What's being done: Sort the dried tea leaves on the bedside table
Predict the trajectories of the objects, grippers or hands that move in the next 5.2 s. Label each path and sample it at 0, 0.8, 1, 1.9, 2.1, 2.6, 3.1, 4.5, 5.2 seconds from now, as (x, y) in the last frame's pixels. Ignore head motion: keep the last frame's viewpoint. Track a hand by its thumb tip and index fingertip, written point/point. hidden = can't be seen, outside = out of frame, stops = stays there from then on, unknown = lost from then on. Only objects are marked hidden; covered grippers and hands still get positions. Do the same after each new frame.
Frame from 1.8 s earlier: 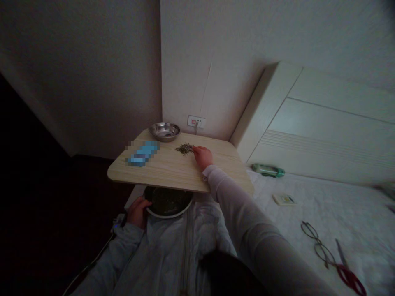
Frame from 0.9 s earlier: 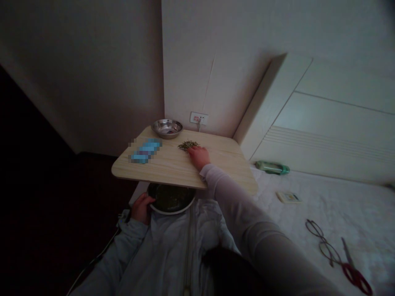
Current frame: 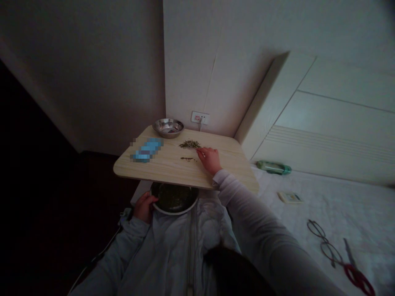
clear plastic semicircular scraper: (193, 146) (189, 157) (199, 157) (199, 164) (198, 165) (189, 177) (188, 156) (186, 168) (201, 151)
small batch of dried tea leaves: (188, 159) (186, 159) (185, 160) (185, 160) (185, 160) (185, 160) (185, 160) (186, 170) (190, 168)
right hand: (198, 153)/(196, 151) (195, 159)/(193, 158) (205, 155)/(204, 154) (206, 163)/(204, 163) (207, 164)/(205, 165) (197, 175)/(195, 176) (196, 156)/(193, 154) (197, 174)/(192, 171) (208, 155)/(205, 152)

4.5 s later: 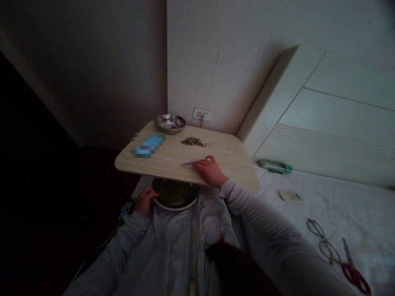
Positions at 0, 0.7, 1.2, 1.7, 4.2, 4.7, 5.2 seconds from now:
clear plastic semicircular scraper: (188, 164) (203, 148) (206, 156) (212, 156) (199, 167) (198, 168) (194, 166)
white-rimmed bowl of dark tea: (175, 193) (176, 193) (181, 195) (184, 195) (183, 195) stops
left hand: (159, 194)/(157, 192) (159, 194)/(157, 192) (163, 196)/(163, 192) stops
right hand: (199, 170)/(193, 167) (210, 152)/(206, 148) (214, 159)/(210, 155) (221, 157)/(218, 154) (209, 167)/(204, 164) (207, 167)/(203, 164) (204, 167)/(199, 163)

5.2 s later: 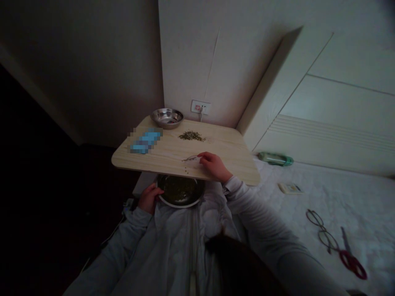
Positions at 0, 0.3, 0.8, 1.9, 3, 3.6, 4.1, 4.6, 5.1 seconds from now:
clear plastic semicircular scraper: (193, 161) (187, 164) (182, 168) (203, 157) (191, 159) (196, 156) (194, 158) (194, 156) (188, 157)
right hand: (203, 161)/(198, 158) (197, 163)/(192, 160) (194, 167)/(188, 164) (213, 158)/(208, 155) (202, 159)/(197, 156) (205, 155)/(201, 152) (204, 158)/(199, 155) (203, 155)/(198, 152) (198, 155)/(193, 152)

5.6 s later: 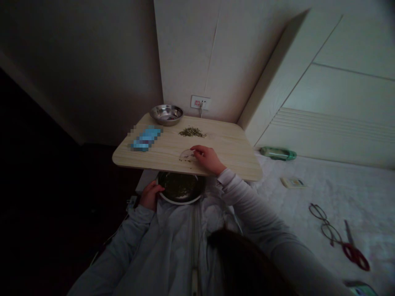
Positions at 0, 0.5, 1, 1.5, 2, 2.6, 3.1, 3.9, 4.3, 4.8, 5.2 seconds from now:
clear plastic semicircular scraper: (186, 155) (183, 156) (181, 158) (181, 158) (184, 160) (193, 157) (193, 159) (197, 165) (197, 164) (195, 156) (192, 160)
right hand: (196, 153)/(191, 150) (192, 155)/(187, 152) (191, 157)/(185, 154) (192, 157)/(185, 154) (194, 159)/(187, 157) (203, 156)/(197, 152) (203, 160)/(198, 156) (208, 165)/(202, 162) (208, 165)/(202, 161) (206, 156)/(201, 153) (203, 160)/(198, 156)

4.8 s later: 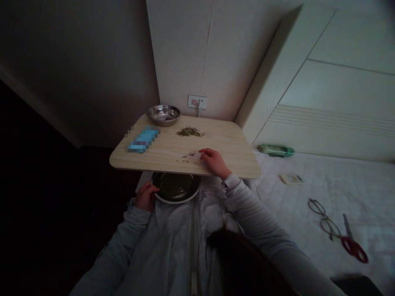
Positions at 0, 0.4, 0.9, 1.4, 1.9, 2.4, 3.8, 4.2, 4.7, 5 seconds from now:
clear plastic semicircular scraper: (193, 156) (190, 160) (192, 161) (191, 163) (191, 164) (190, 165) (184, 157) (182, 157) (180, 163) (179, 164)
right hand: (204, 156)/(199, 153) (201, 160)/(196, 156) (202, 160)/(198, 156) (202, 161)/(196, 158) (202, 162)/(196, 160) (200, 163)/(195, 160) (193, 155)/(189, 153) (192, 156)/(188, 153) (191, 159)/(186, 158) (190, 162)/(184, 159)

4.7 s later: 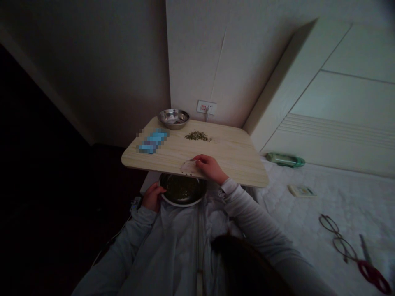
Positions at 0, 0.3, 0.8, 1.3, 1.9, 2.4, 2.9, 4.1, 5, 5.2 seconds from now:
clear plastic semicircular scraper: (188, 165) (186, 167) (191, 157) (190, 159) (185, 165) (203, 155) (189, 163) (210, 152) (205, 154) (202, 157)
small batch of dried tea leaves: (191, 163) (190, 163) (198, 157) (198, 157) (198, 157) (198, 157) (198, 157) (198, 157) (198, 157) (201, 155)
right hand: (198, 163)/(193, 161) (197, 165)/(192, 162) (201, 156)/(197, 153) (199, 158)/(195, 155) (195, 164)/(190, 161) (212, 156)/(208, 153) (193, 172)/(188, 166) (218, 153)/(216, 151) (213, 154)/(211, 153) (211, 157)/(209, 155)

